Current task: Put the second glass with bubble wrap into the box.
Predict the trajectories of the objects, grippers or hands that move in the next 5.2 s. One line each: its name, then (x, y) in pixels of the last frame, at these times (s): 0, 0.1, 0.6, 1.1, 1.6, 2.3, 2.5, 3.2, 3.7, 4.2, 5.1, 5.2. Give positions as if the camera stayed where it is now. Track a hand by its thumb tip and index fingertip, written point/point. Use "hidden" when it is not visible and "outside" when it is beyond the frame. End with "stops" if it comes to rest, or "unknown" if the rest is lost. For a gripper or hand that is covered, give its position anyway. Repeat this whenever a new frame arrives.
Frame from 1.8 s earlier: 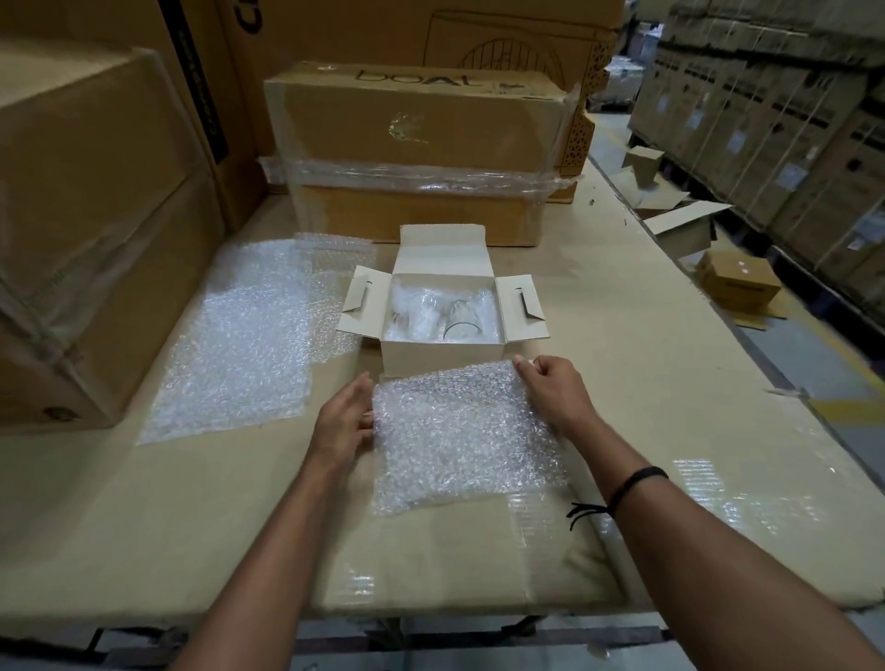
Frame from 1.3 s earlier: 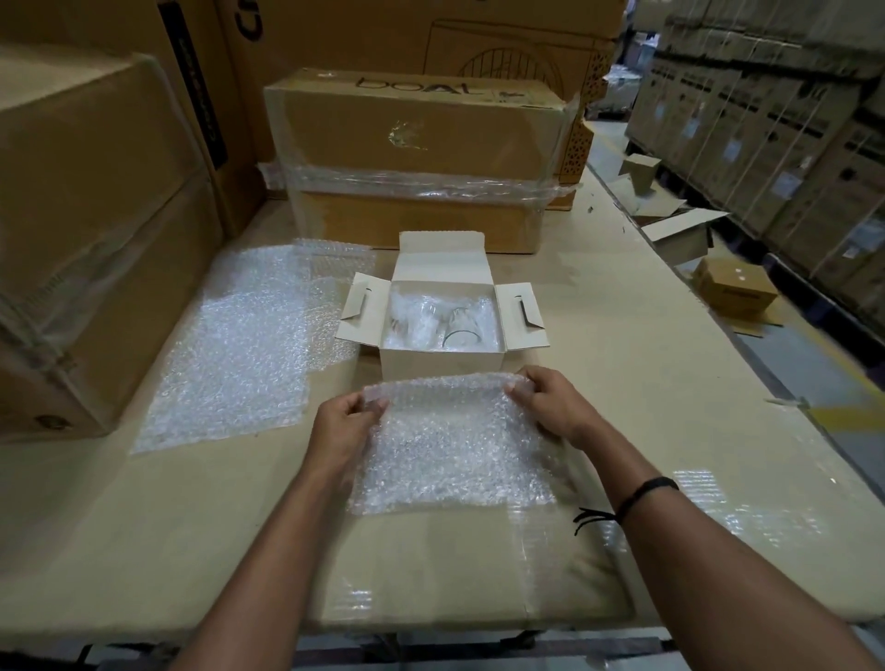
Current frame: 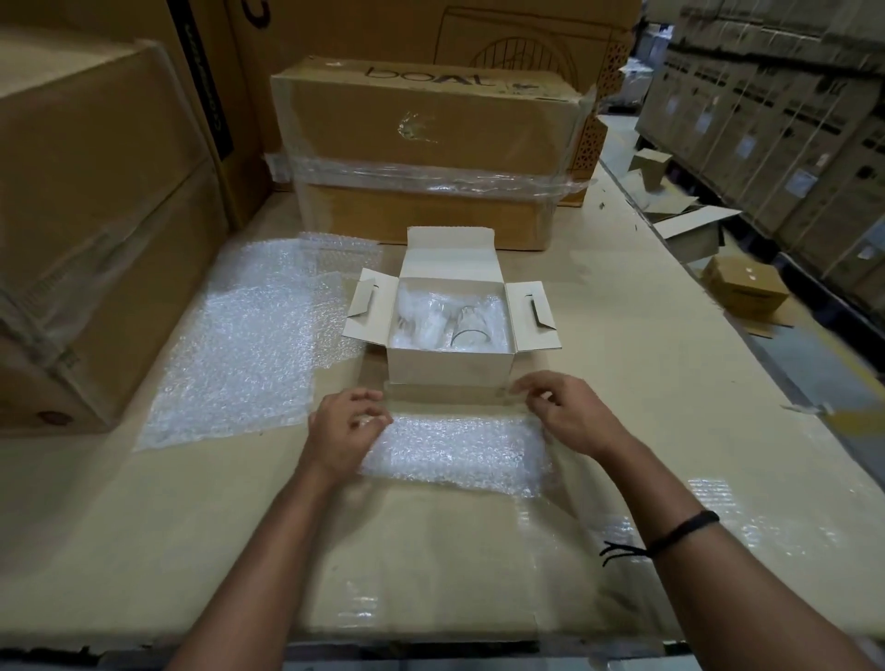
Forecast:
small bubble wrap sheet: (454, 451) (459, 454) (446, 422) (445, 431) (427, 330) (420, 300) (421, 309) (422, 323) (419, 316) (417, 320) (405, 321) (405, 321)
left hand: (386, 418)/(397, 416) (411, 445)/(406, 411) (369, 427)/(387, 415) (389, 436)/(388, 427) (368, 357)/(364, 348) (433, 317)/(400, 336) (440, 324)/(403, 338) (452, 331)/(411, 341) (455, 328)/(408, 362) (452, 324)/(413, 361) (290, 387)/(287, 374) (284, 393)/(276, 375)
right hand: (532, 402)/(505, 391) (504, 439)/(495, 408) (499, 412)/(499, 396) (512, 438)/(495, 414) (492, 334)/(478, 314) (423, 272)/(418, 269) (416, 286)/(408, 281) (437, 304)/(398, 311) (435, 283)/(404, 287) (436, 292)/(405, 301) (397, 299)/(393, 291) (384, 339)/(376, 339)

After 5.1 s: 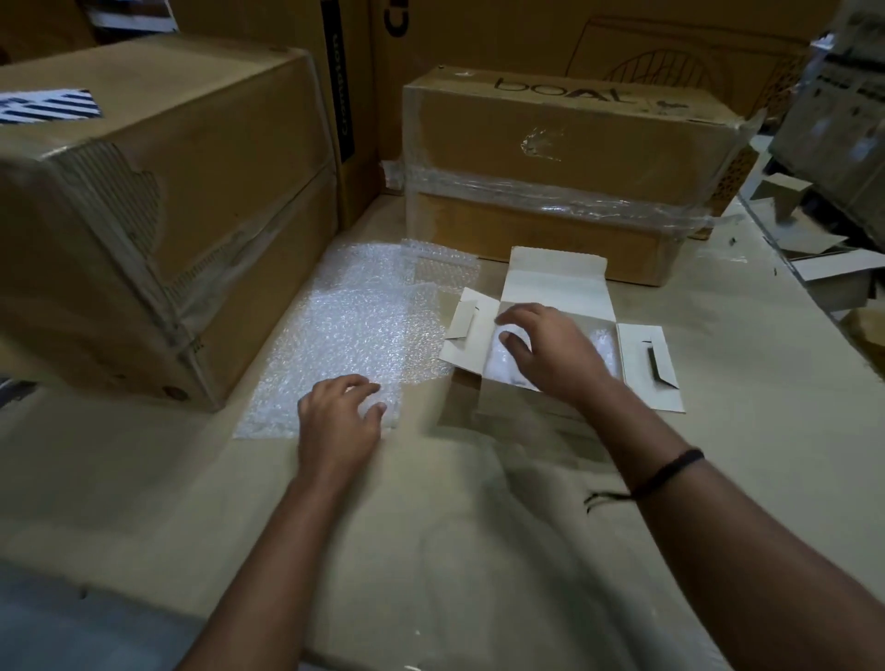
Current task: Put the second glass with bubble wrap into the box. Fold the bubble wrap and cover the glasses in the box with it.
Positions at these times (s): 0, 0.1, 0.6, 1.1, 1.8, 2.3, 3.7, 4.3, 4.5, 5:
small bubble wrap sheet: (422, 332) (422, 332) (422, 332) (416, 390) (481, 515) (496, 539) (523, 507) (529, 432) (525, 458) (515, 465)
left hand: (381, 403)/(378, 388) (373, 406)/(367, 385) (360, 369)/(368, 366) (376, 420)/(379, 422) (437, 467)/(424, 417) (444, 456)/(445, 452) (489, 516)/(469, 442) (439, 450)/(454, 420) (443, 485)/(470, 460) (466, 438)/(459, 437)
right hand: (503, 330)/(498, 320) (487, 374)/(477, 372) (436, 459)/(443, 436) (457, 430)/(453, 423) (548, 495)/(551, 477) (551, 494)/(564, 418) (575, 519)/(567, 455) (620, 443)/(618, 433) (608, 482)/(599, 471) (577, 463)/(584, 467)

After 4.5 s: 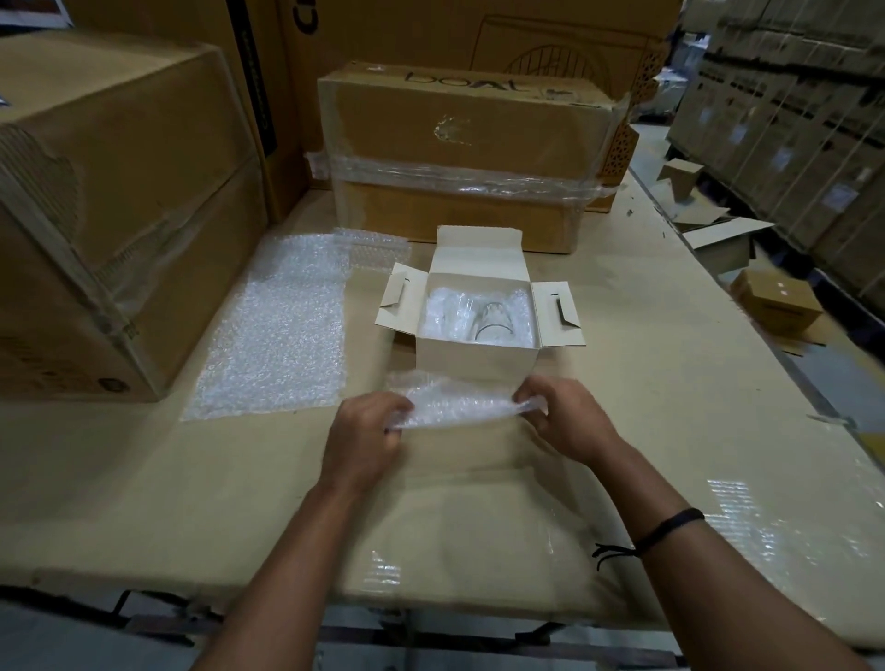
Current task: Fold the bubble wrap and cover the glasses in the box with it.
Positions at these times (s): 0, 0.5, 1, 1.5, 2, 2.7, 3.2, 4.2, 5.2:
small bubble wrap sheet: (460, 403) (454, 412) (456, 413) (462, 409) (477, 324) (471, 305) (478, 313) (485, 317) (482, 320)
left hand: (387, 430)/(409, 404) (406, 390)/(400, 390) (410, 404)/(402, 405) (409, 402)/(410, 393) (411, 335)/(418, 322) (464, 260)/(478, 266) (487, 298)/(490, 288) (475, 311)/(479, 310) (495, 294)/(491, 296)
right hand: (529, 409)/(521, 401) (503, 399)/(511, 403) (500, 409)/(500, 404) (512, 434)/(502, 407) (535, 314)/(526, 303) (467, 333)/(466, 337) (470, 332)/(462, 312) (449, 332)/(472, 347) (467, 334)/(496, 358)

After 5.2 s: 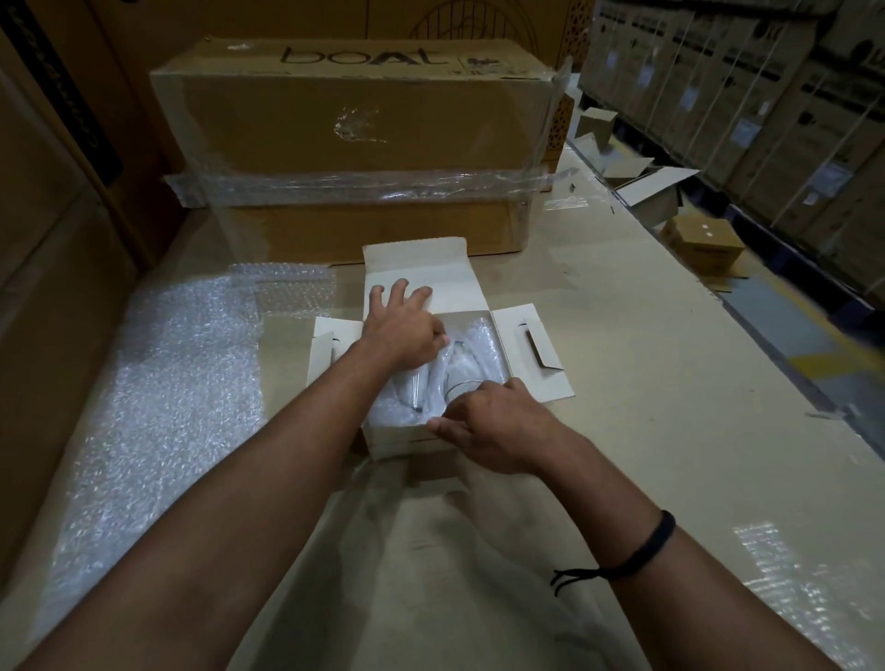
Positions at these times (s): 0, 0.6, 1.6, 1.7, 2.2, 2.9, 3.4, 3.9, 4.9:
long bubble wrap sheet: (170, 459) (170, 459) (170, 459) (170, 459) (170, 459) (170, 459) (156, 478) (217, 523) (410, 525)
left hand: (450, 335)/(444, 332) (434, 340)/(438, 343) (406, 404)/(371, 385) (405, 411)/(365, 405) (374, 382)/(367, 374) (241, 480)/(230, 460) (186, 495)/(193, 495) (302, 641)/(304, 625) (233, 505)/(191, 495)
right hand: (429, 416)/(472, 442) (419, 417)/(468, 447) (487, 404)/(494, 372) (483, 406)/(494, 373) (472, 399)/(479, 362) (338, 536)/(350, 496) (336, 533)/(349, 489) (311, 550)/(326, 489) (429, 548)/(428, 494)

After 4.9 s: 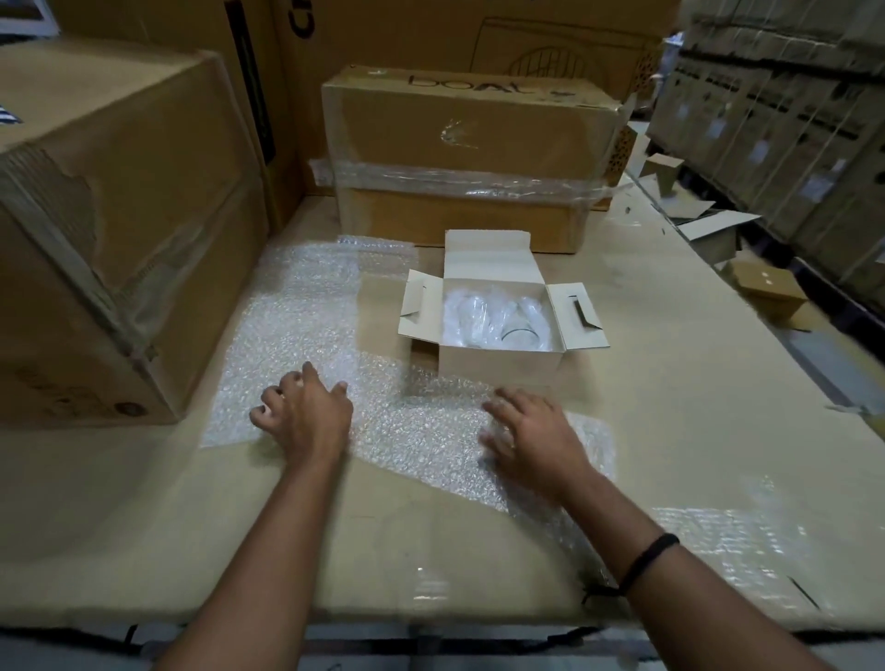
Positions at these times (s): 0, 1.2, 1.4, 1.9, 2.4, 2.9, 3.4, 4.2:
long bubble wrap sheet: (463, 433) (535, 457) (531, 461) (534, 457) (522, 426) (510, 255) (501, 309) (502, 320)
left hand: (338, 388)/(309, 377) (502, 454)/(489, 430) (490, 445)/(478, 424) (485, 440)/(470, 399) (464, 381)/(469, 384) (425, 282)/(448, 262) (447, 301)/(450, 320) (457, 304)/(452, 295)
right hand: (482, 432)/(483, 404) (571, 424)/(583, 404) (578, 434)/(599, 407) (590, 421)/(610, 415) (597, 397)/(612, 403) (599, 288)/(591, 272) (569, 329)/(559, 329) (561, 300)/(543, 289)

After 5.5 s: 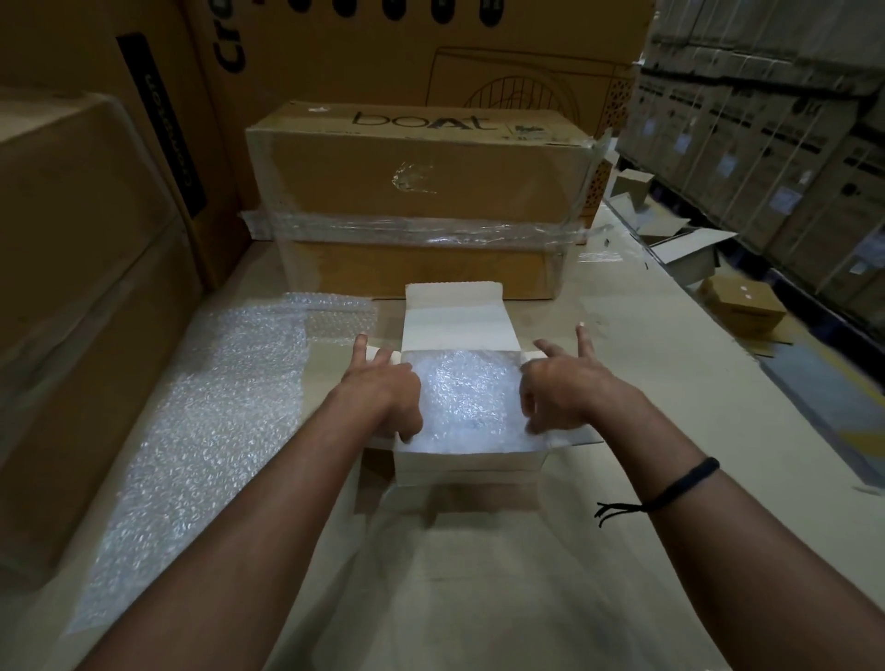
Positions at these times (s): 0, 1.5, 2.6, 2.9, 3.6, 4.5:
left hand: (405, 422)/(401, 410) (428, 440)/(416, 410) (441, 441)/(420, 402) (427, 423)/(420, 399) (413, 436)/(404, 436) (282, 470)/(276, 451)
right hand: (532, 422)/(532, 410) (518, 445)/(529, 419) (489, 441)/(454, 441) (513, 424)/(477, 385) (522, 440)/(528, 426) (455, 458)/(429, 446)

